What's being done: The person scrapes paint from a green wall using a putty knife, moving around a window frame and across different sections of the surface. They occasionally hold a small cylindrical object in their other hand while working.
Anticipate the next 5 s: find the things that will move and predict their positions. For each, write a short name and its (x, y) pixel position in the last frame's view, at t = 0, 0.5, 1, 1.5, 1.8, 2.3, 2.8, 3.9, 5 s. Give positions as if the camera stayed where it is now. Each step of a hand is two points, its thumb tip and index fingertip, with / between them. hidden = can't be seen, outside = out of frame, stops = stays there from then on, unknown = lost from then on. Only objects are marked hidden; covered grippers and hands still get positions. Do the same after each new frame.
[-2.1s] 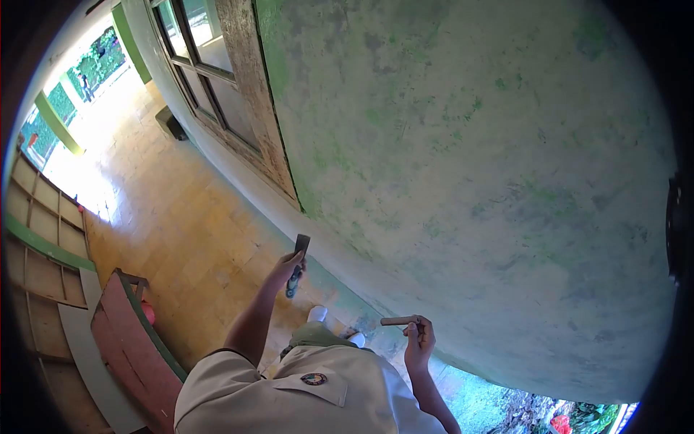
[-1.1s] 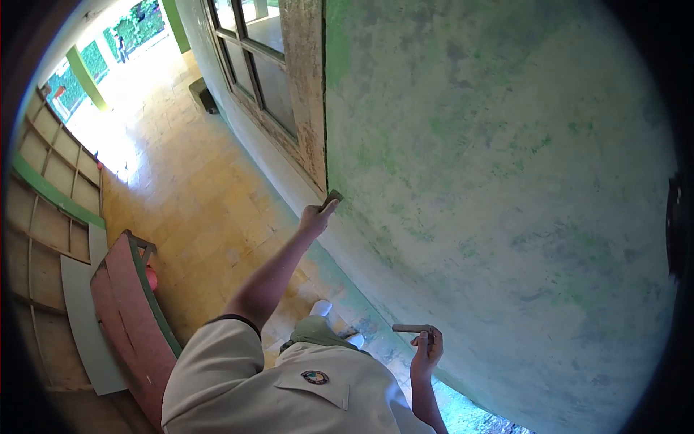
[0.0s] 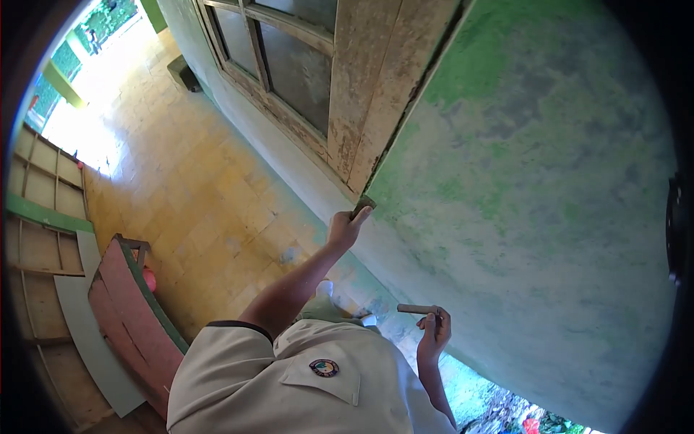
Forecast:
putty knife with green handle: (356, 216) (356, 216) (349, 218) (348, 217) (361, 214) (372, 215) (358, 332) (334, 324) hidden
small brown cylindrical roll: (418, 309) (405, 310) (402, 304) (399, 298) (404, 301) (400, 307) (378, 330) (300, 281) (258, 193)
left hand: (367, 213)/(353, 231) (368, 214)/(355, 228) (359, 217)/(348, 232) (358, 216)/(347, 229) (369, 217)/(357, 230) (384, 215)/(367, 226) (362, 332)/(369, 330) (306, 286)/(324, 282) (264, 201)/(254, 211)

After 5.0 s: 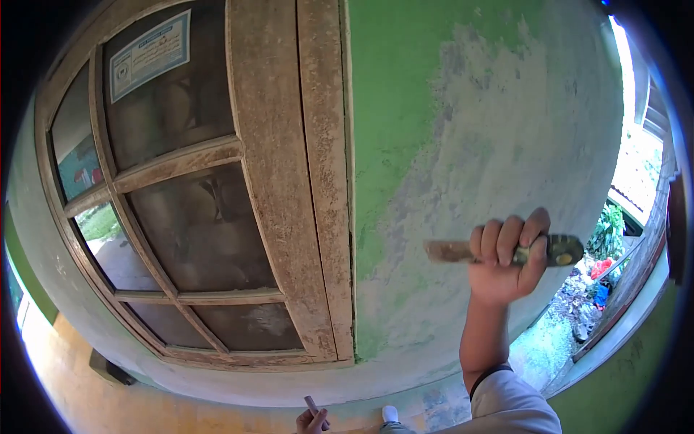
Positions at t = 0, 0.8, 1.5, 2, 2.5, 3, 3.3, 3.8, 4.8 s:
putty knife with green handle: (504, 251) (503, 176) (495, 182) (513, 172) (500, 163) (503, 159) (516, 168) (511, 166) (417, 271)
small brown cylindrical roll: (313, 409) (316, 389) (329, 408) (332, 404) (330, 403) (331, 404) (333, 406) (332, 411) (339, 418)
left hand: (323, 409)/(324, 420) (322, 388)/(329, 398) (316, 394)/(333, 404) (320, 392)/(331, 407) (321, 391)/(332, 404) (320, 389)/(332, 403) (321, 393)/(332, 406) (322, 399)/(332, 411) (323, 402)/(342, 414)
right hand: (547, 243)/(527, 241) (544, 175)/(533, 181) (529, 172)/(518, 189) (540, 154)/(531, 172) (522, 152)/(517, 169) (524, 142)/(525, 159) (534, 151)/(533, 170) (532, 148)/(531, 166) (419, 283)/(398, 271)

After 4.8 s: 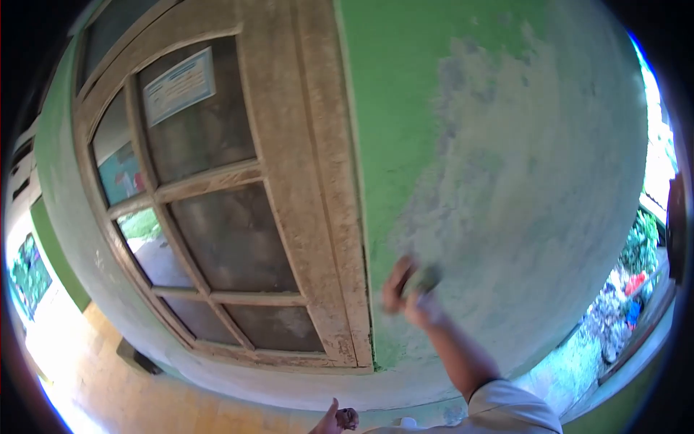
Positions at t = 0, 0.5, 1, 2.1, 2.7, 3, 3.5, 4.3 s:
putty knife with green handle: (414, 284) (341, 427) outside outside outside (128, 391) (96, 316) (48, 239)
small brown cylindrical roll: (345, 419) outside outside outside outside (137, 422) (120, 388) hidden
left hand: (332, 403)/(348, 416) outside outside outside outside (131, 413)/(137, 417) (113, 383)/(122, 385) (85, 349)/(90, 354)
right hand: (413, 295)/(399, 283) (338, 428)/(338, 417) outside outside (152, 429)/(159, 432) (127, 388)/(130, 388) (93, 315)/(96, 314) (44, 232)/(47, 235)

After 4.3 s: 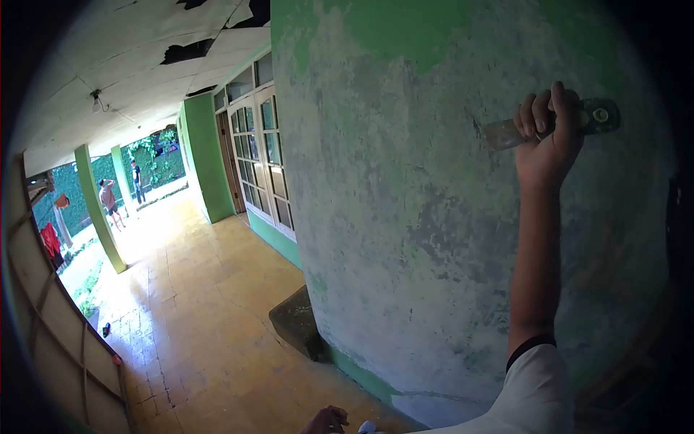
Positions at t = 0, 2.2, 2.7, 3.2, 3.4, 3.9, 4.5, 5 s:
putty knife with green handle: (548, 124) hidden hidden hidden (416, 54) (403, 64) (339, 108) (352, 117)

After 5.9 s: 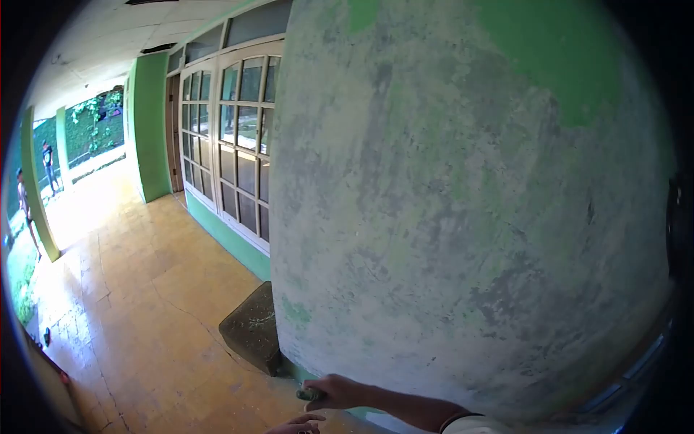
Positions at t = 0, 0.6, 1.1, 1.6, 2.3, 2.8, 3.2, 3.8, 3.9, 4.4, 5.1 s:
putty knife with green handle: (311, 394) (273, 393) (194, 373) (186, 340) (187, 273) (190, 249) (197, 239) (236, 225) (246, 223) (319, 160) (319, 152)
small brown cylindrical roll: hidden (256, 424) (170, 383) (162, 348) (168, 284) (173, 246) (176, 230) (205, 208) (211, 208) (268, 140) (277, 136)
left hand: (314, 415)/(323, 429) (258, 413)/(267, 415) (169, 370)/(172, 376) (161, 336)/(164, 340) (168, 274)/(173, 275) (180, 241)/(179, 244) (181, 222)/(177, 229) (209, 200)/(208, 206) (216, 200)/(214, 206) (269, 133)/(265, 147) (281, 132)/(277, 139)
right hand: (309, 410)/(311, 394) (277, 388)/(280, 382) (207, 375)/(211, 373) (197, 342)/(197, 344) (190, 274)/(197, 281) (189, 250)/(194, 253) (192, 241)/(199, 244) (228, 225)/(229, 231) (239, 223)/(239, 229) (317, 158)/(315, 161) (321, 147)/(318, 152)

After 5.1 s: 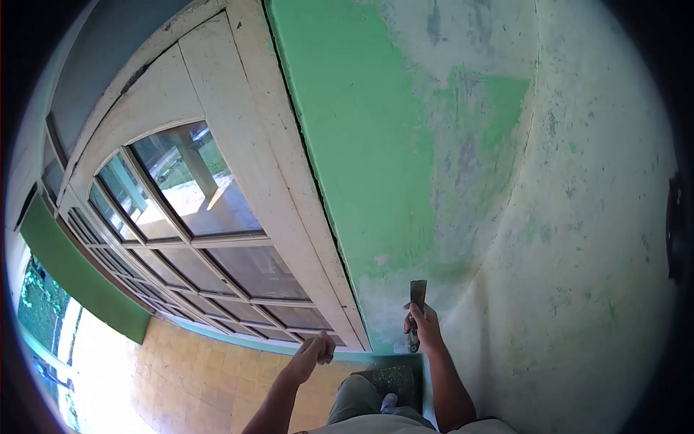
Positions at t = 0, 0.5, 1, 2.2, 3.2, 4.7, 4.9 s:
putty knife with green handle: (415, 315) (412, 319) (416, 294) (400, 310) (411, 278) (401, 313) (415, 290)
small brown cylindrical roll: (325, 349) (282, 283) (280, 262) (277, 263) (278, 262) (313, 313) (309, 305)
left hand: (322, 332)/(332, 353) (302, 280)/(289, 292) (298, 257)/(287, 274) (296, 258)/(291, 276) (296, 257)/(290, 276) (320, 324)/(314, 323) (318, 315)/(312, 316)
right hand: (413, 305)/(406, 310) (409, 306)/(407, 315) (414, 279)/(410, 294) (404, 286)/(399, 303) (413, 262)/(405, 283) (407, 288)/(401, 309) (413, 280)/(408, 300)

